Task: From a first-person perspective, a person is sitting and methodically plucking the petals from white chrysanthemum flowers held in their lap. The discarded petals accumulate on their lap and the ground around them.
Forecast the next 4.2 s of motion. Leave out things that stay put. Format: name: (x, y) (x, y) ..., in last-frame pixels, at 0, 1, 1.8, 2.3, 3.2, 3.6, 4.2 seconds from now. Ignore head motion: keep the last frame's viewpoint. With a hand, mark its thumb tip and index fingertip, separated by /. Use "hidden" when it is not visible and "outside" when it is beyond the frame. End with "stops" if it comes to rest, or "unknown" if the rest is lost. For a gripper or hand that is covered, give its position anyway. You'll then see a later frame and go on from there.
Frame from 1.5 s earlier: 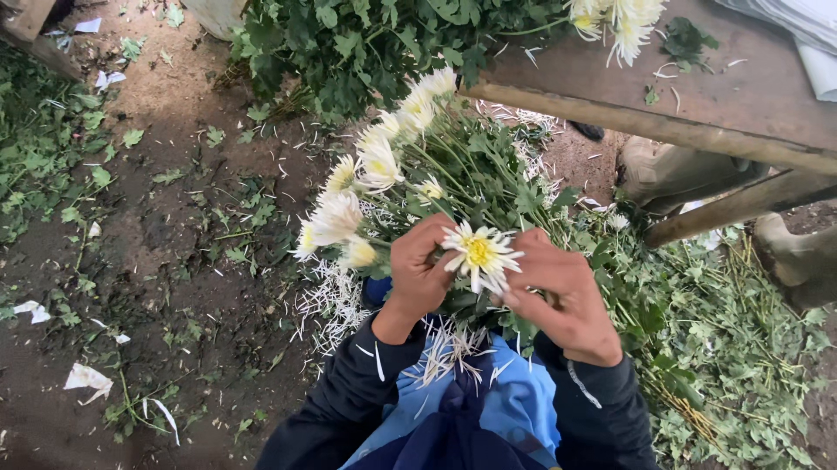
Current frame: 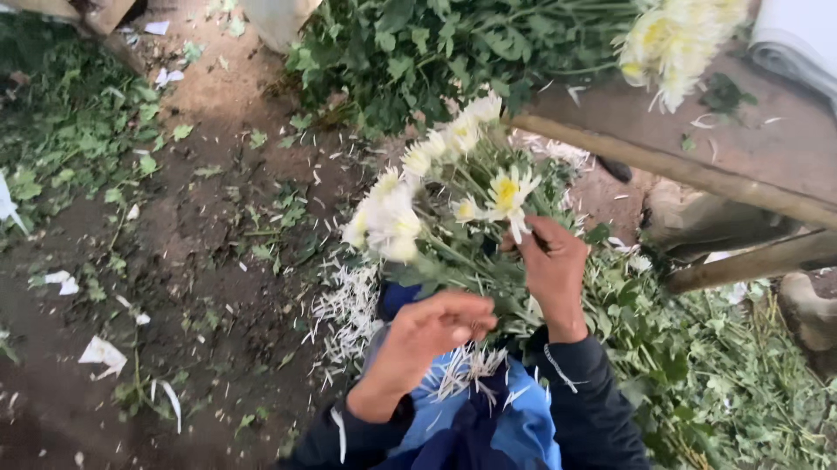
bunch of white chrysanthemums: (464, 215) (483, 223) stops
left hand: (470, 331)/(488, 308) (488, 246)/(501, 245) (503, 258)/(510, 254) (504, 255)/(508, 251) (507, 262)/(515, 258) (510, 259)/(512, 267) (506, 260)/(517, 263)
right hand: (519, 228)/(510, 223) (510, 288)/(508, 302) (510, 296)/(504, 301) (520, 313)/(530, 302) (537, 294)/(547, 290) (566, 288)/(558, 263) (615, 297)/(596, 285)

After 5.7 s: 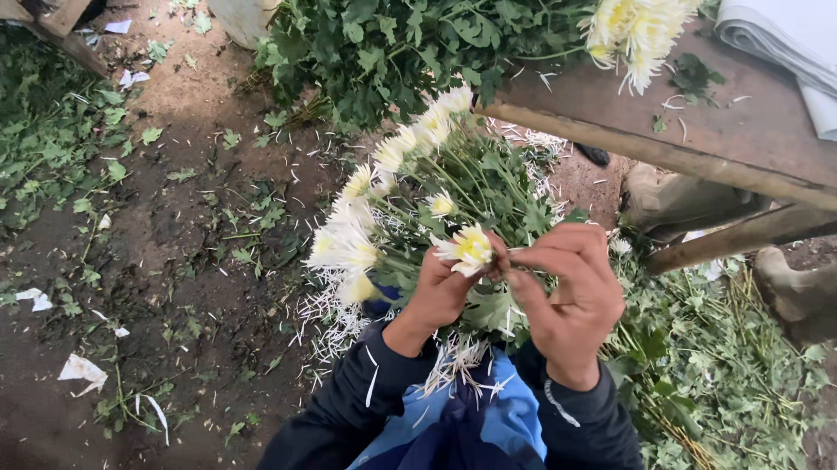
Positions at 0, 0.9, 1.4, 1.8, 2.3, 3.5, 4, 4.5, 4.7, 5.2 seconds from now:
bunch of white chrysanthemums: (458, 213) (423, 212) (448, 207) (452, 179) (464, 185) (477, 207) (471, 204) stops
left hand: (490, 261)/(502, 260) (476, 277)/(513, 251) (456, 266)/(456, 238) (500, 226)/(495, 205) (484, 206)/(490, 211) (491, 247)/(491, 257) (488, 246)/(486, 256) (489, 246)/(477, 249) (486, 251)/(479, 252) (491, 249)/(484, 252)
right hand: (513, 265)/(514, 258) (463, 235)/(440, 223) (480, 218)/(493, 213) (496, 229)/(498, 226) (512, 238)/(507, 225) (554, 234)/(552, 228) (546, 234)/(544, 226) (517, 238)/(521, 230) (517, 230)/(520, 228) (554, 281)/(576, 272)

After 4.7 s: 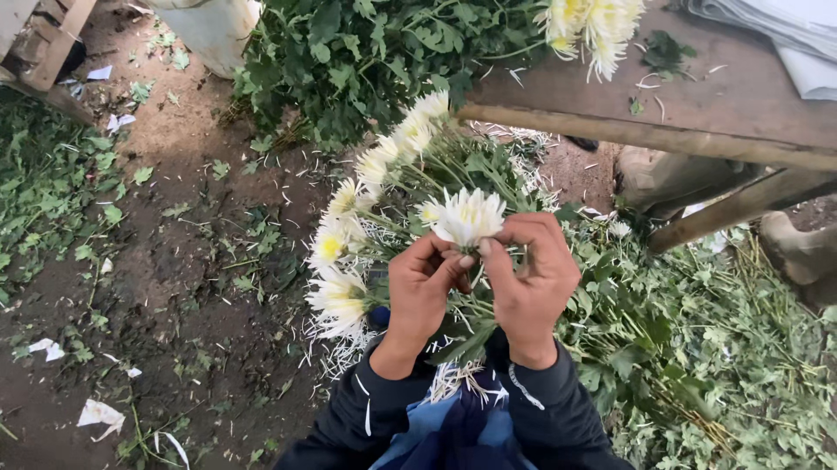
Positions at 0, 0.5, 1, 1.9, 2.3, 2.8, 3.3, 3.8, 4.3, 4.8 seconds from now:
left hand: (469, 257)/(462, 259) (473, 256)/(467, 259) (474, 256)/(467, 261) (479, 259)/(472, 259) (488, 264)/(479, 258) (490, 265)/(479, 253) (493, 265)/(480, 253) stops
right hand: (491, 236)/(495, 233) (535, 284)/(555, 273) (534, 230)/(525, 228) (515, 242)/(515, 234) (524, 231)/(519, 229) (523, 227)/(523, 227) (516, 245)/(527, 229) (525, 235)/(523, 217) (523, 252)/(526, 225) (512, 241)/(531, 238)

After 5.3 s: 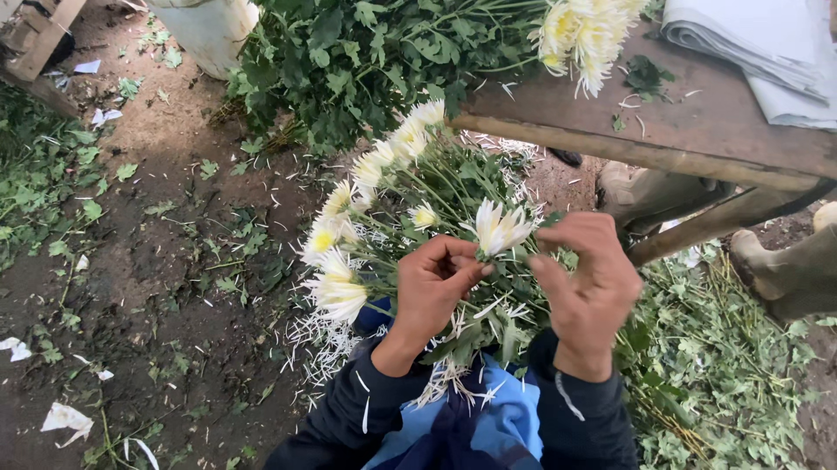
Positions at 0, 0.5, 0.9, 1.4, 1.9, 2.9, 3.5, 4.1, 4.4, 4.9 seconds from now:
left hand: (490, 266)/(476, 253) (491, 267)/(477, 254) (485, 264)/(472, 253) (481, 259)/(470, 253) (447, 255)/(449, 263) (449, 275)/(453, 271) (454, 273)/(458, 266) (460, 278)/(461, 270) (458, 279)/(463, 273) (467, 287)/(461, 280)
right hand: (532, 251)/(539, 234) (520, 236)/(528, 242) (580, 257)/(571, 251) (533, 238)/(538, 236) (512, 259)/(508, 249) (515, 278)/(502, 263) (511, 306)/(510, 290) (500, 296)/(503, 286) (548, 303)/(542, 298) (468, 310)/(463, 291)

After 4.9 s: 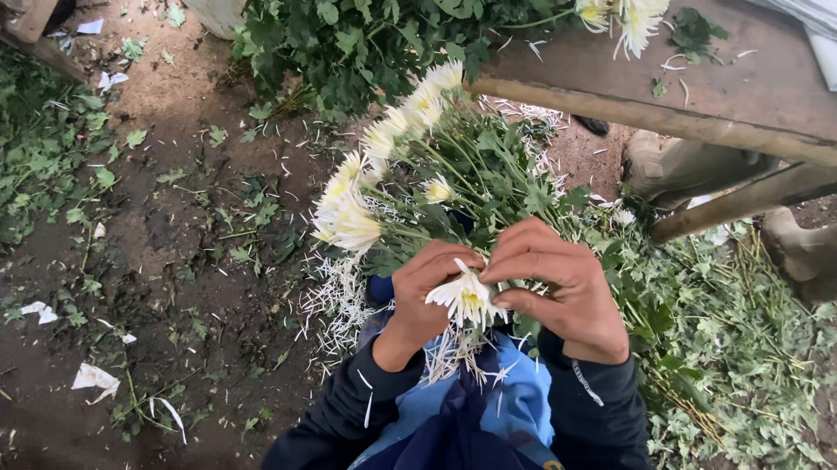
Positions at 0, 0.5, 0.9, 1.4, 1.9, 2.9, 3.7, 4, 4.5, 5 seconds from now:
left hand: (484, 273)/(478, 266) (482, 275)/(487, 270) (491, 291)/(494, 277) (491, 303)/(494, 276) (488, 279)/(494, 271) (503, 232)/(492, 244) (503, 231)/(498, 253) (504, 233)/(493, 251) (503, 232)/(499, 252) (500, 225)/(490, 232)
right hand: (485, 302)/(480, 282) (496, 274)/(494, 268) (552, 258)/(542, 252) (531, 258)/(519, 257) (511, 272)/(499, 275) (555, 229)/(548, 231) (549, 214)/(552, 216) (641, 253)/(639, 254) (575, 215)/(572, 215) (631, 246)/(619, 243)

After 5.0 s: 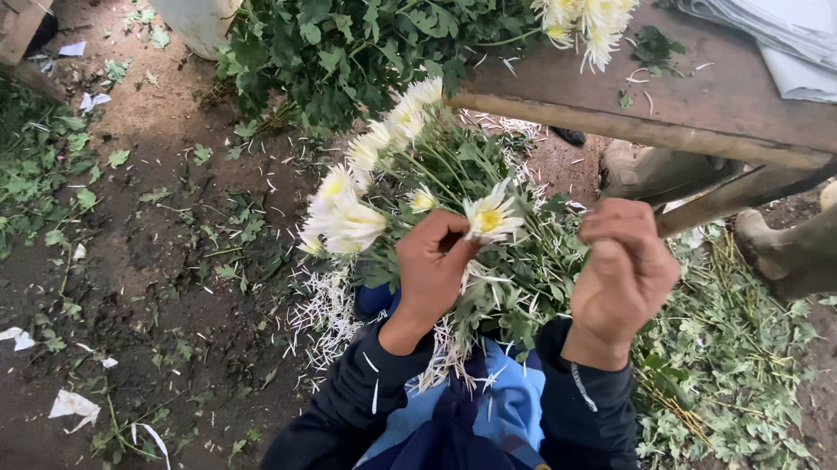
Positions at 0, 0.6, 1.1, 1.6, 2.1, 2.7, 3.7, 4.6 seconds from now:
bunch of white chrysanthemums: (447, 206) (448, 206) (445, 206) (443, 207) (431, 210) (444, 208) (429, 211) (423, 209)
left hand: (481, 228)/(472, 235) (471, 235)/(474, 243) (470, 240)/(477, 243) (485, 244)/(488, 244) (500, 223)/(495, 189) (390, 208)/(393, 200) (442, 237)/(441, 246) (448, 238)/(449, 246)
right hand: (602, 242)/(590, 240) (567, 257)/(562, 252) (546, 243)/(545, 234) (573, 228)/(567, 229) (457, 271)/(457, 243) (523, 237)/(526, 221) (473, 253)/(487, 240) (493, 258)/(501, 238)

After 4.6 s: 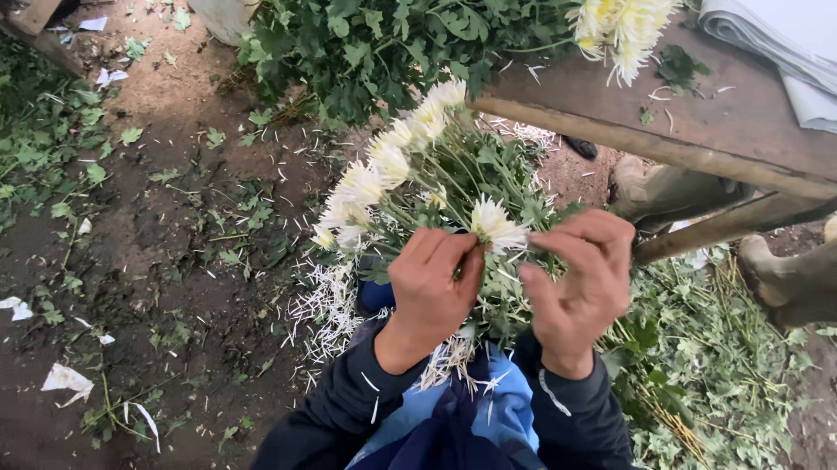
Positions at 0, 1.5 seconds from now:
left hand: (475, 237)/(476, 245) (491, 241)/(493, 244)
right hand: (523, 259)/(531, 240) (545, 237)/(549, 235)

